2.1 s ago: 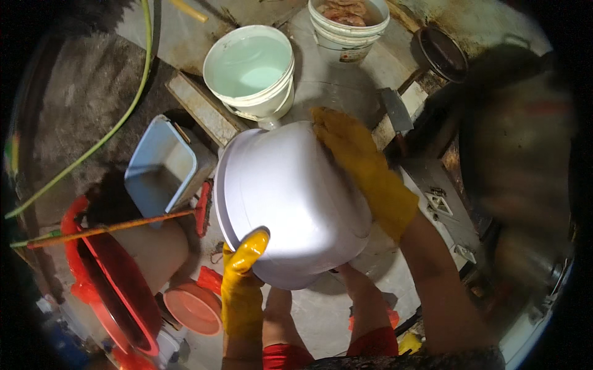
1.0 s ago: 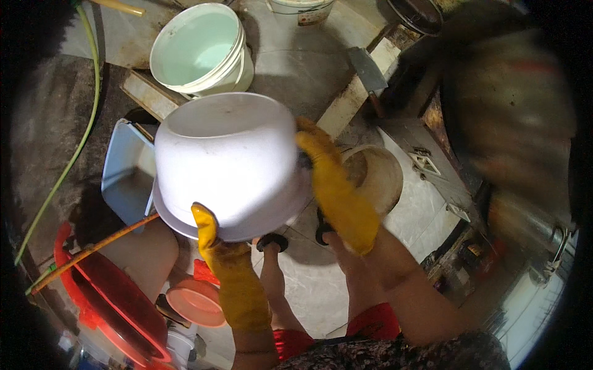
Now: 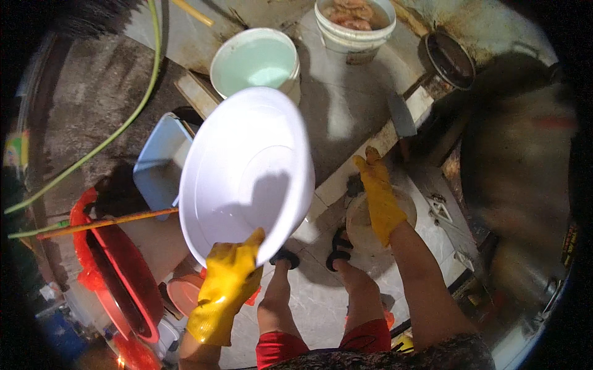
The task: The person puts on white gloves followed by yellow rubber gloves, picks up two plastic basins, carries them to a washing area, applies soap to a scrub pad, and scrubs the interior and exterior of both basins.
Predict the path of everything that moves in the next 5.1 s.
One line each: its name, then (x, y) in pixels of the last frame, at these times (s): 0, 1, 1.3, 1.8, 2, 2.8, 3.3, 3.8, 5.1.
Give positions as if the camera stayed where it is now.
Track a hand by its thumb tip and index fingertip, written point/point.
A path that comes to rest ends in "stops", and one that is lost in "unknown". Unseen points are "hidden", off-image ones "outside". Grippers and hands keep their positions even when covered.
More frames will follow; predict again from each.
white plastic basin: (248, 176) (251, 59) (233, 50) (222, 48) (210, 54) (216, 50) (213, 52) (225, 58) (230, 62)
white bucket of water: (256, 65) hidden hidden hidden hidden (268, 82) (267, 71) (311, 83) (286, 42)
left hand: (255, 256)/(259, 234) outside outside (157, 4)/outside (166, 86)/(174, 92) (184, 88)/(189, 89) (188, 96)/(194, 96) (199, 99)/(200, 100) (201, 77)/(211, 85)
right hand: (358, 157)/(365, 146) (294, 70)/(304, 73) (262, 63)/(276, 65) (247, 57)/(258, 69) (229, 58)/(239, 70) (270, 93)/(283, 98) (276, 84)/(283, 88) (351, 94)/(346, 90) (262, 42)/(271, 51)

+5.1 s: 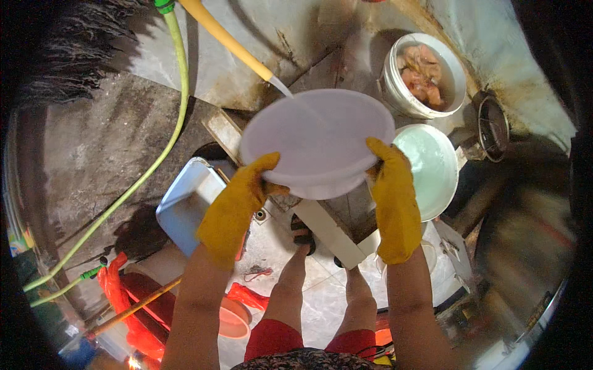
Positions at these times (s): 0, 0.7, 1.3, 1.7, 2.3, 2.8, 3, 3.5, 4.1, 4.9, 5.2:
white plastic basin: (317, 142) (310, 123) (310, 114) (316, 125) (296, 145) (305, 152) (329, 129) (377, 105) (345, 89) outside outside
left hand: (274, 154)/(278, 154) (296, 116)/(301, 122) (263, 144)/(278, 142) (295, 174)/(307, 175) (275, 147)/(265, 145) (261, 180)/(264, 169) (283, 155)/(286, 143) outside outside (225, 300)/(219, 287) (257, 345)/(249, 335)
right hand: (372, 141)/(369, 141) (293, 163)/(300, 136) (360, 154)/(362, 155) (337, 144)/(339, 133) (298, 189)/(298, 169) (382, 156)/(394, 147) (408, 143)/(412, 137) (424, 143)/(425, 141) (396, 99)/(414, 88) unknown

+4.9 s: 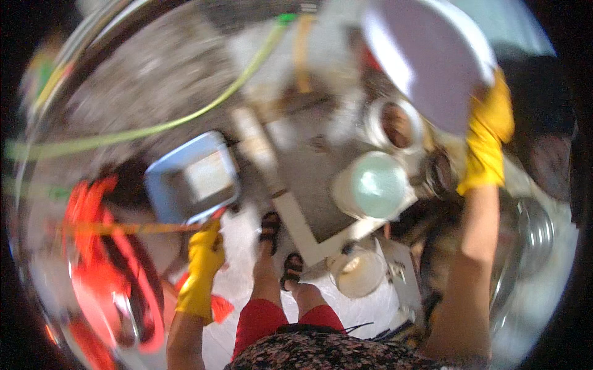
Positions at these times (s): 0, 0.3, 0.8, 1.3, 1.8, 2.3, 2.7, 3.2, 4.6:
white plastic basin: (428, 63) (433, 168) (66, 155) hidden (74, 285) stops
pink plastic basin: (95, 313) (95, 313) (95, 313) (81, 293) (87, 355) (65, 314) hidden hidden hidden
left hand: (220, 235)/(221, 219) (236, 290)/(231, 278) (122, 316)/(124, 320) (110, 308)/(109, 301) outside (88, 356)/(90, 338) unknown
right hand: (485, 92)/(494, 72) (477, 187)/(465, 168) (307, 166)/(294, 126) (32, 220)/(40, 190) (81, 281)/(81, 275) (97, 241)/(105, 232) (73, 29)/(99, 29) unknown

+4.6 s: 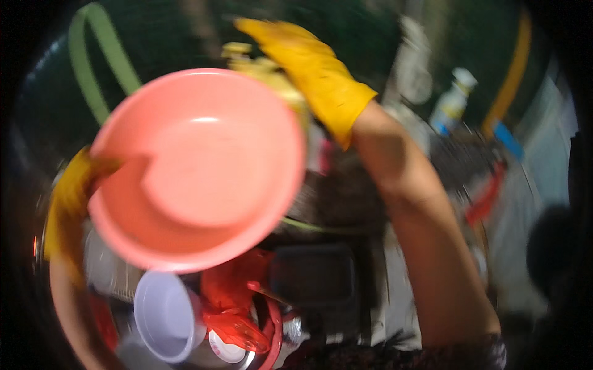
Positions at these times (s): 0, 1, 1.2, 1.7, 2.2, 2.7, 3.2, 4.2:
pink plastic basin: (197, 169) (378, 318) (380, 321) (381, 328) (388, 326) stops
dark scrub pad: hidden (410, 349) (403, 348) (399, 331) (384, 305) (364, 322) (391, 328) (360, 318)
left hand: (126, 173)/(131, 164) (350, 331)/(345, 322) (354, 332)/(350, 323) (357, 336)/(350, 328) (365, 323)/(359, 311) (365, 319)/(357, 311) (364, 320)/(356, 312) (369, 316)/(362, 310)
right hand: (252, 57)/(252, 26) (403, 351)/(422, 348) (399, 349)/(414, 342) (401, 332)/(406, 326) (380, 312)/(385, 306) (368, 323)/(371, 317) (387, 328)/(389, 322) (362, 323)/(363, 319)

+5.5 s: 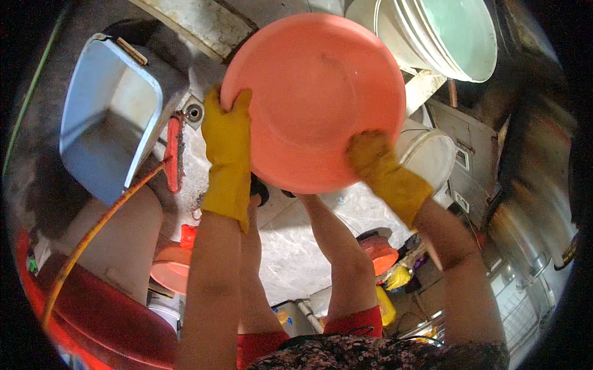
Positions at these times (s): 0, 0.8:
dark scrub pad: (357, 148) (313, 139)
left hand: (245, 91)/(223, 88) (275, 152)/(231, 136)
right hand: (348, 148)/(351, 145) (322, 145)/(322, 137)

